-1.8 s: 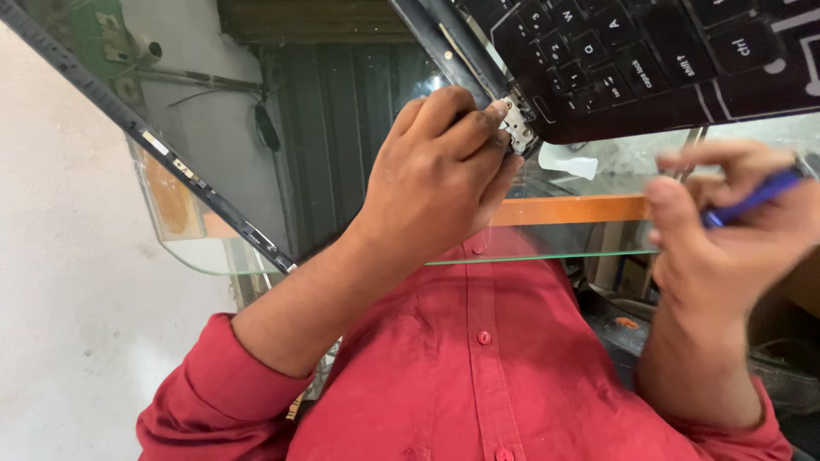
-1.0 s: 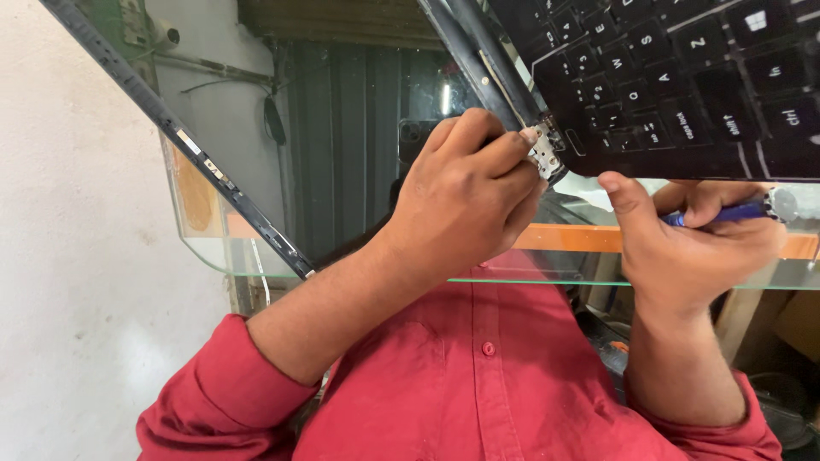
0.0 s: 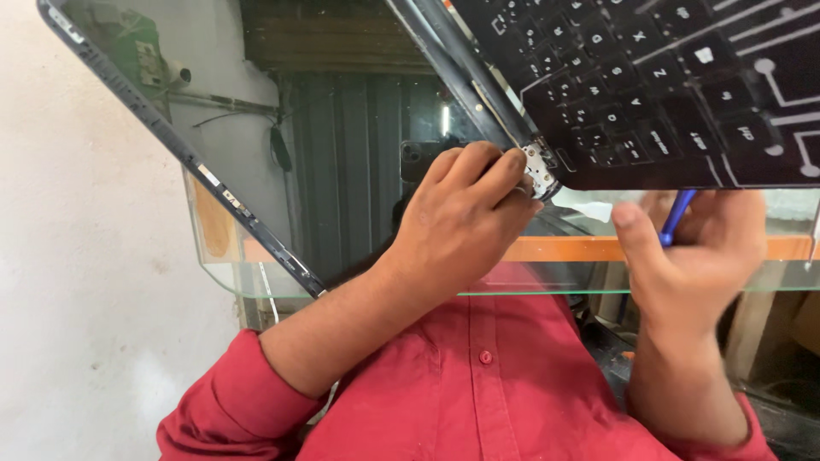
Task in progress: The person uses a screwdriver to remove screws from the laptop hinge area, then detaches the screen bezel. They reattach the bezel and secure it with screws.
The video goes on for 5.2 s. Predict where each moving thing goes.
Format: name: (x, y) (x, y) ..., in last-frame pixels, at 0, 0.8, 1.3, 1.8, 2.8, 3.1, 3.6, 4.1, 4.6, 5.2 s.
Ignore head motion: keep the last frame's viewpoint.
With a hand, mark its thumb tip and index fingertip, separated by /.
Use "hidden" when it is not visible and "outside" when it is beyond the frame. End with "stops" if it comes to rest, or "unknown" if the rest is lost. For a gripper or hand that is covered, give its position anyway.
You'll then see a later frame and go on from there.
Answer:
blue precision screwdriver: (678, 213) outside (759, 166) (749, 205) stops
left hand: (532, 212)/(521, 199) (536, 201)/(529, 185) (538, 203)/(532, 185) (538, 203)/(534, 188) (525, 208)/(517, 191) (522, 212)/(513, 198) (517, 212)/(510, 195) (521, 212)/(516, 184) (522, 209)/(516, 188) (527, 208)/(520, 181)
right hand: (625, 204)/(692, 165) (812, 199)/(814, 201) (741, 170)/(772, 197) (735, 95)/(764, 88) (578, 230)/(606, 230) (588, 210)/(593, 186) (578, 203)/(582, 173) (596, 217)/(606, 200) (549, 208)/(550, 198) (603, 190)/(626, 184)

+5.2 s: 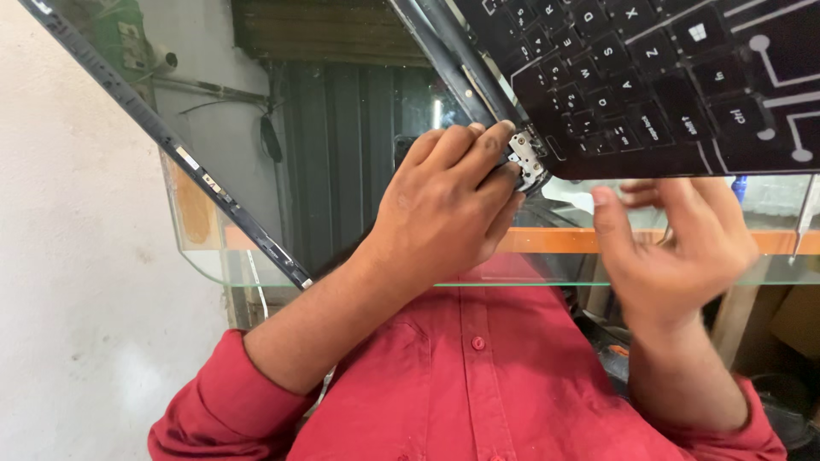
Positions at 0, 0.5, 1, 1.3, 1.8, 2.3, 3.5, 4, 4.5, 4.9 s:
blue precision screwdriver: (739, 188) (739, 188) (735, 210) (746, 280) (611, 199) (612, 197) (634, 198) (631, 205) (619, 215) (628, 212)
left hand: (515, 197)/(508, 170) (517, 196)/(503, 178) (527, 192)/(500, 181) (529, 189)/(502, 183) (527, 184)/(502, 180) (519, 186)/(498, 183) (520, 192)/(494, 186) (507, 193)/(495, 187) (511, 188)/(501, 179) (509, 187)/(504, 179)
right hand: (591, 179)/(614, 174) (576, 181)/(607, 166) (750, 165)/(774, 160) (747, 263)/(781, 250) (601, 203)/(679, 216) (605, 198)/(685, 213) (633, 199)/(714, 211) (631, 202)/(719, 210) (612, 215)/(702, 230) (625, 210)/(714, 226)

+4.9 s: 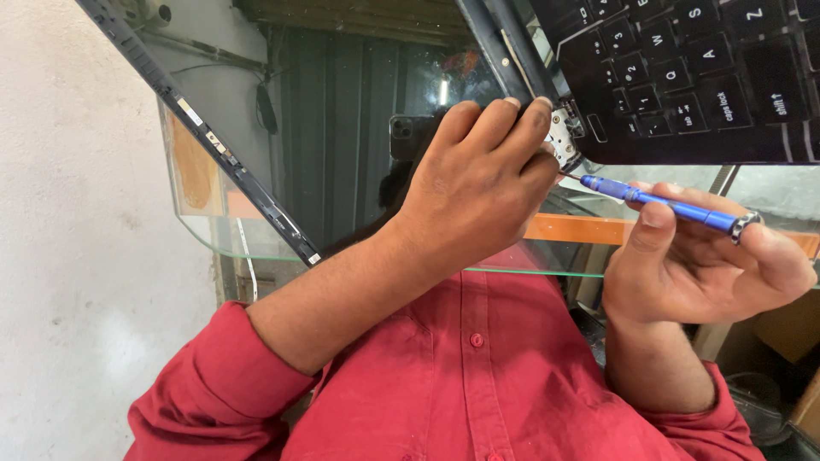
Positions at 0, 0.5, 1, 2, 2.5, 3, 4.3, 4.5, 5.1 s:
blue precision screwdriver: (662, 204) (662, 197) (658, 200) (665, 209) (666, 193) (656, 187) (619, 168) (605, 163) (612, 162)
right hand: (659, 202)/(756, 224) (661, 196)/(753, 209) (657, 199)/(756, 217) (660, 211)/(740, 243) (664, 192)/(756, 218) (649, 189)/(736, 214) (615, 159)/(651, 157) (614, 160)/(647, 158) (620, 148)/(647, 147)

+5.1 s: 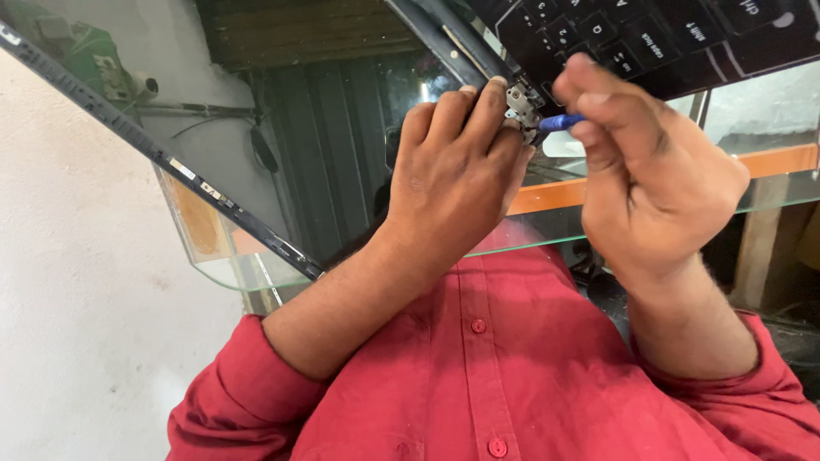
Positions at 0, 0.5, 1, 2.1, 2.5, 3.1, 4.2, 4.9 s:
blue precision screwdriver: (568, 122) (588, 117) (576, 127) (578, 120) (566, 124) (570, 125) (578, 125) (713, 148)
left hand: (524, 149)/(508, 132) (526, 148)/(507, 138) (526, 148)/(507, 130) (518, 157)/(513, 115) (519, 154)/(514, 116) (520, 151)/(517, 116) (520, 154)/(510, 122) (522, 156)/(521, 119)
right hand: (573, 107)/(594, 100) (575, 104)/(599, 97) (567, 104)/(600, 100) (569, 109)/(592, 98) (557, 114)/(583, 115) (553, 115)/(589, 118) (561, 122)/(594, 120) (666, 151)/(802, 125)

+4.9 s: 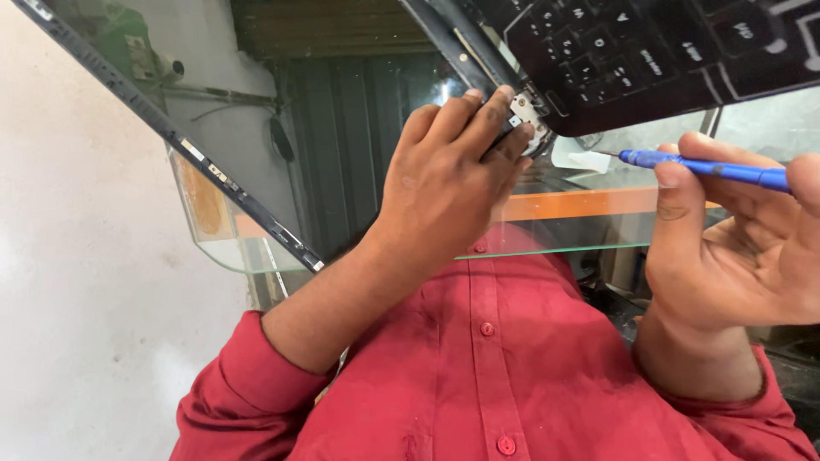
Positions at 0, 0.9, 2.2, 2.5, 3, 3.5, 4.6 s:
blue precision screwdriver: (712, 169) hidden (585, 183) (583, 178) (630, 243) (819, 120) (768, 142)
left hand: (523, 163)/(525, 126) (522, 166)/(520, 128) (525, 120)/(517, 109) (527, 120)/(505, 122) (529, 125)/(515, 92) (533, 124)/(518, 99) (535, 132)/(503, 123)
right hand: (667, 169)/(802, 153) (561, 193)/(540, 141) (548, 193)/(531, 141) (548, 196)/(531, 142) (575, 220)/(569, 184) (780, 116)/(803, 118) (707, 53)/(704, 52)

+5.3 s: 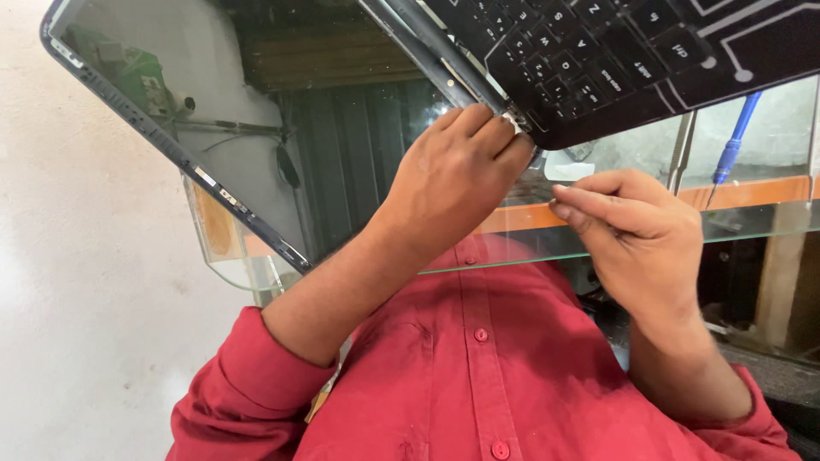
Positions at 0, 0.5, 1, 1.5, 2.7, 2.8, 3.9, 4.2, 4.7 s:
left hand: (509, 164)/(519, 149) (505, 188)/(503, 166) (510, 180)/(503, 175) (475, 238)/(485, 175) (393, 258)/(429, 161) (393, 258)/(428, 162) (395, 260)/(432, 163) (389, 261)/(435, 166) (391, 259)/(440, 169)
right hand: (562, 208)/(562, 191) (537, 179)/(566, 181) (527, 183)/(571, 180) (533, 167)/(583, 168) (515, 164)/(513, 150) (514, 165)/(514, 148) (513, 149)/(508, 128) (517, 150)/(509, 123) (729, 213)/(732, 202)

